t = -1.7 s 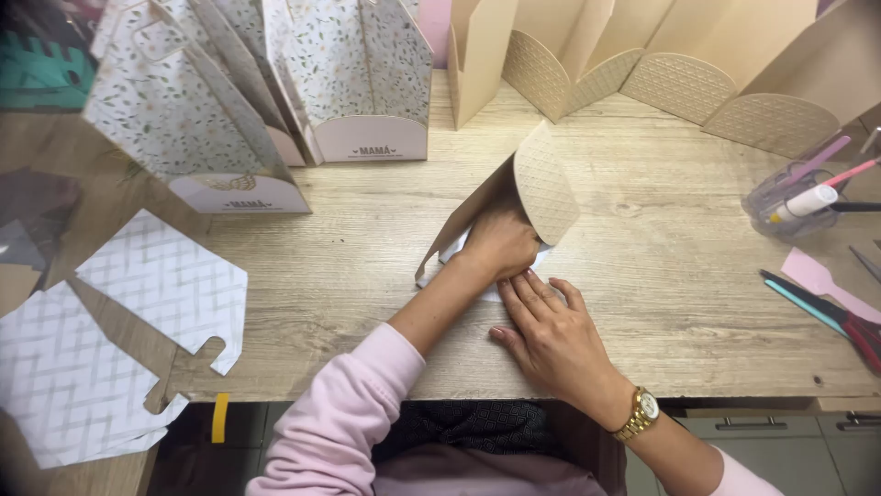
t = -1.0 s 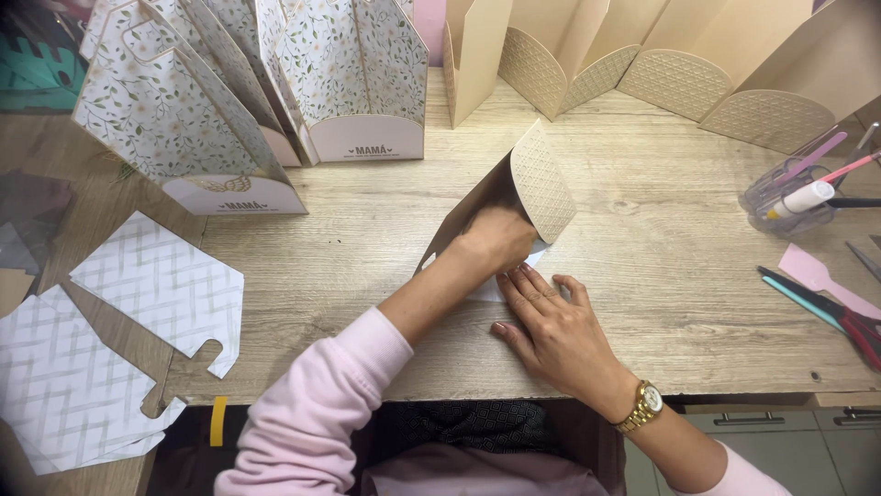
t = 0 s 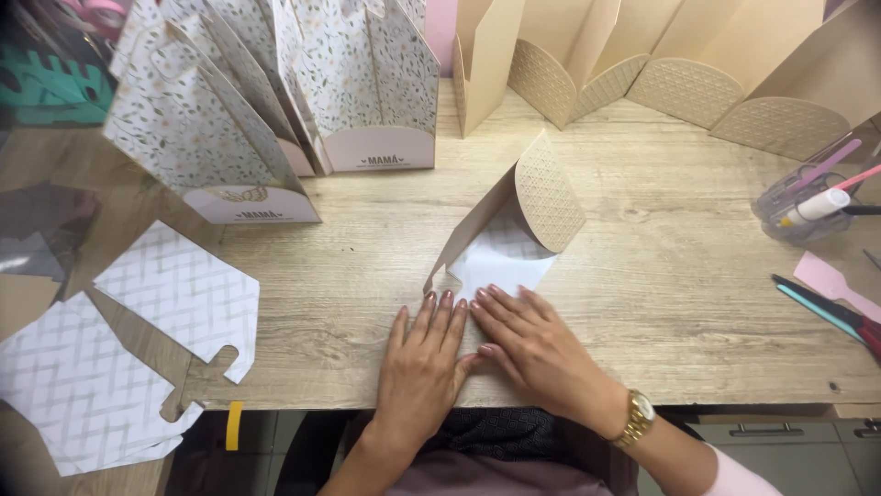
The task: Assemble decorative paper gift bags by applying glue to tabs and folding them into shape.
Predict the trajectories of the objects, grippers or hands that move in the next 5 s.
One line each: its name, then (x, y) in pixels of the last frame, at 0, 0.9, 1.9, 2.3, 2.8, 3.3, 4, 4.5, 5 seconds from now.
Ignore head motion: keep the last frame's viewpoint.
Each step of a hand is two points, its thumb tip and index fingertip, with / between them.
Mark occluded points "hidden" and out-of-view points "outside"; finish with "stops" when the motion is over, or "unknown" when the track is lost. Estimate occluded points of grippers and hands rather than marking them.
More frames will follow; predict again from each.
tan cardstock gift bag section with embossed flap: (512, 231) (507, 230) (525, 243) stops
white lattice-patterned paper panel: (91, 383) (91, 383) (91, 383) (91, 383) (56, 368) (245, 329) (388, 316) (385, 321) (380, 321)
white glue bottle with yellow tip: (816, 208) (816, 208) hidden hidden hidden (831, 214) (819, 265) (466, 424) (459, 417)
left hand: (484, 359)/(465, 302) (452, 269)/(437, 246) (499, 319)/(467, 257) (88, 369)/outside (61, 404)/outside (204, 372)/(313, 268) (343, 341)/(405, 267) (360, 362)/(391, 267) (358, 362)/(387, 267)
right hand: (481, 350)/(470, 304) (536, 319)/(529, 278) (558, 324)/(599, 262) (558, 332)/(610, 272) (570, 348)/(624, 274) (814, 218)/(869, 222) (825, 282)/(835, 272) (466, 415)/(472, 408) (461, 407)/(464, 402)

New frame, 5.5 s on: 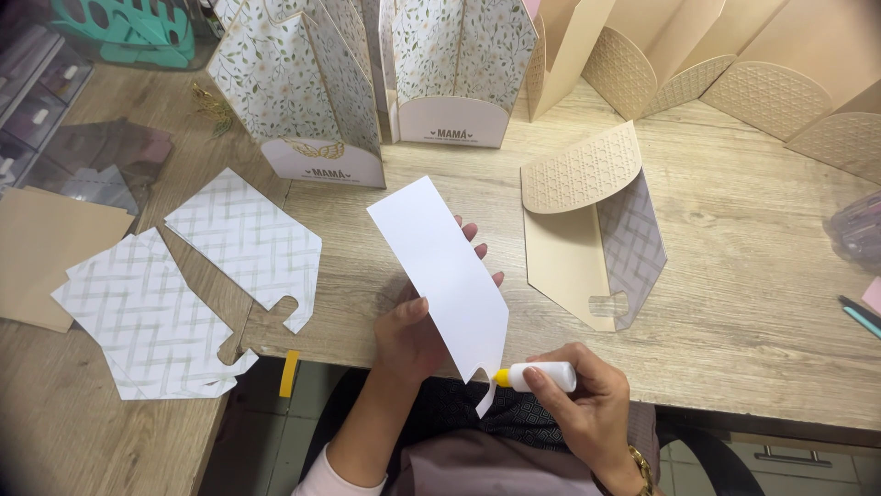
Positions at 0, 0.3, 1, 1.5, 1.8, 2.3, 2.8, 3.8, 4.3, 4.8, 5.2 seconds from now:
white lattice-patterned paper panel: (442, 276) (439, 274) (438, 275) (440, 276) (443, 276) (453, 286) (472, 291) (476, 299) (479, 305) (480, 300) (471, 292)
white glue bottle with yellow tip: (537, 376) (531, 395) (536, 402) (546, 351) (555, 324) (559, 305) (561, 268) (546, 181) (515, 205) (496, 233) (496, 286)
left hand: (429, 307)/(451, 225) (425, 307)/(450, 224) (423, 307)/(448, 225) (421, 308)/(450, 224) (421, 311)/(456, 224) (431, 318)/(468, 224) (449, 326)/(488, 232) (461, 336)/(504, 248) (461, 334)/(495, 264) (460, 329)/(482, 287) (451, 324)/(489, 268)
right hand: (530, 371)/(532, 376) (524, 392)/(528, 390) (529, 401)/(537, 396) (541, 345)/(542, 349) (546, 316)/(549, 328) (547, 296)/(552, 312) (539, 255)/(546, 266) (521, 168)/(532, 189) (491, 200)/(504, 211) (474, 227)/(489, 233) (480, 281)/(494, 284)

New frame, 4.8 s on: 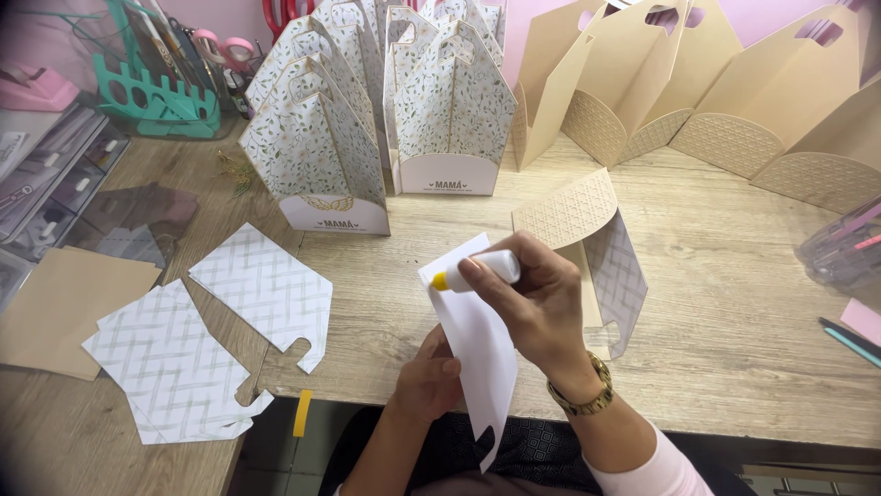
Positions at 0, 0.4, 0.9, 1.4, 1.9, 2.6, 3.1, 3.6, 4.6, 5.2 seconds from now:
white lattice-patterned paper panel: (476, 338) (467, 330) (454, 318) (456, 310) (449, 306) (512, 308) (533, 318) (550, 331) (626, 370) (611, 323)
white glue bottle with yellow tip: (478, 271) (484, 318) (493, 371) (531, 410) outside (850, 248) stops
left hand: (459, 366)/(478, 326) (450, 360)/(483, 307) (436, 351)/(473, 284) (437, 332)/(467, 275) (530, 344)/(563, 292) (519, 377)/(539, 310) (559, 356)/(489, 278) (576, 359)/(488, 275) (531, 265)/(537, 161) (540, 296)/(500, 205)
right hand: (464, 270)/(477, 274) (473, 317)/(486, 320) (482, 367)/(489, 372) (514, 408)/(520, 402) (874, 230)/outside (861, 253)/outside (554, 409)/(636, 379) (562, 402)/(621, 373) (668, 416)/(802, 391) (643, 361)/(721, 330)

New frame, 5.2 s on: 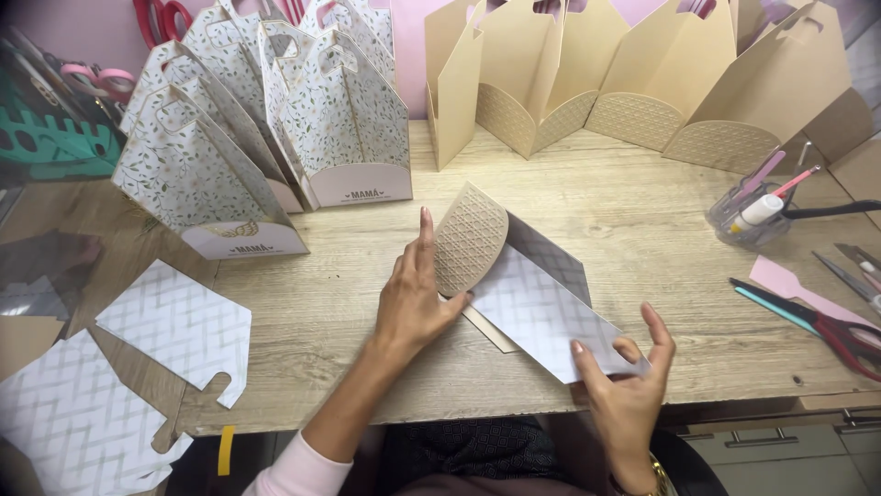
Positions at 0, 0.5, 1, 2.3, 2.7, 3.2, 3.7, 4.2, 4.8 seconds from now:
white lattice-patterned paper panel: (544, 314) (528, 296) (516, 293) (512, 293) (512, 293) (513, 293) (511, 301) (511, 290) (514, 286)
left hand: (477, 296)/(422, 212) (487, 302)/(431, 217) (479, 293)/(432, 216) (477, 294)/(437, 221) (474, 296)/(436, 221) (474, 296)/(435, 220) (470, 293)/(442, 243) (498, 338)/(500, 316) (500, 339)/(502, 316)
right hand: (576, 349)/(645, 307) (545, 314)/(613, 270) (534, 307)/(614, 265) (528, 309)/(610, 256) (527, 307)/(610, 249) (531, 318)/(622, 261) (594, 340)/(632, 286) (572, 333)/(606, 280) (574, 337)/(607, 286)

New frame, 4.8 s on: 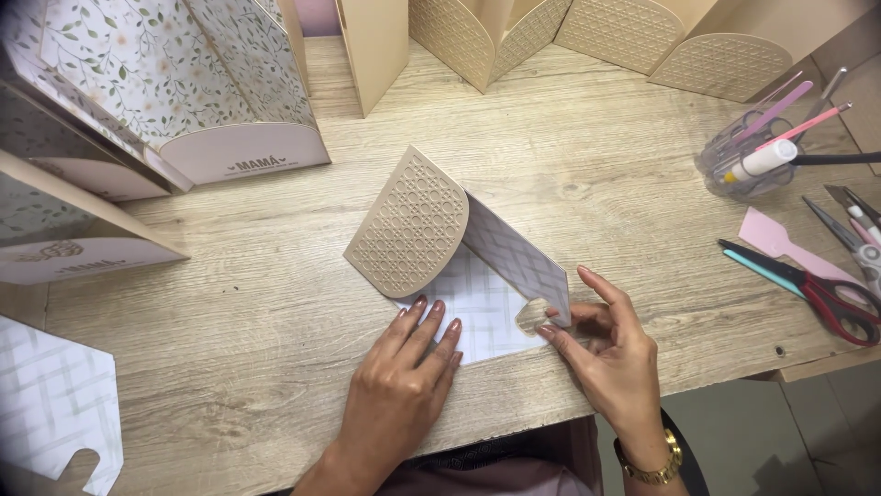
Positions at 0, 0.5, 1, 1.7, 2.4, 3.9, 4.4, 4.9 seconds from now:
tan cardstock gift bag section with embossed flap: (457, 252) (456, 250) (456, 250) (441, 237) (456, 240) (455, 263) stops
white lattice-patterned paper panel: (474, 303) (470, 300) (470, 300) (464, 272) (469, 283) (455, 288) stops
left hand: (458, 355)/(458, 325) (456, 350)/(469, 316) (447, 351)/(478, 325) (469, 334)/(504, 303) (492, 340)/(512, 297) (486, 340)/(519, 295) (519, 389)/(515, 342) (527, 410)/(500, 343)
right hand: (545, 336)/(584, 270) outside/(474, 462) unknown

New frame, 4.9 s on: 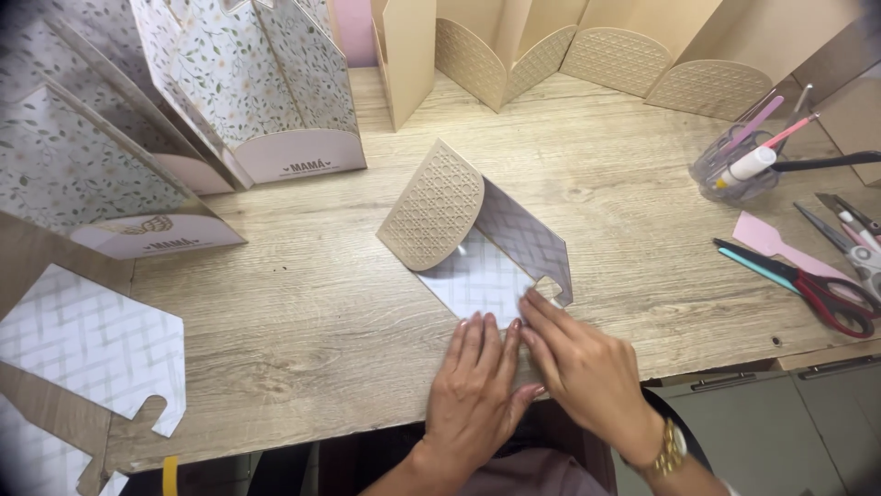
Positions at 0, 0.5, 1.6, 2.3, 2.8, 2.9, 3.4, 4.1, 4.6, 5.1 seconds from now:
left hand: (541, 385)/(517, 323) (552, 392)/(523, 329) (553, 396)/(526, 324) (548, 390)/(525, 326) (546, 388)/(526, 323) (544, 388)/(525, 328) (547, 392)/(530, 334) (546, 392)/(521, 325) (471, 326)/(464, 285) (485, 328)/(460, 292)
right hand: (525, 338)/(522, 303) (469, 271)/(473, 252) (422, 318)/(432, 271) (406, 293)/(427, 232) (415, 297)/(431, 262) (425, 308)/(431, 270) (455, 342)/(450, 276) (473, 340)/(481, 263) (468, 376)/(487, 290) (495, 434)/(504, 334)

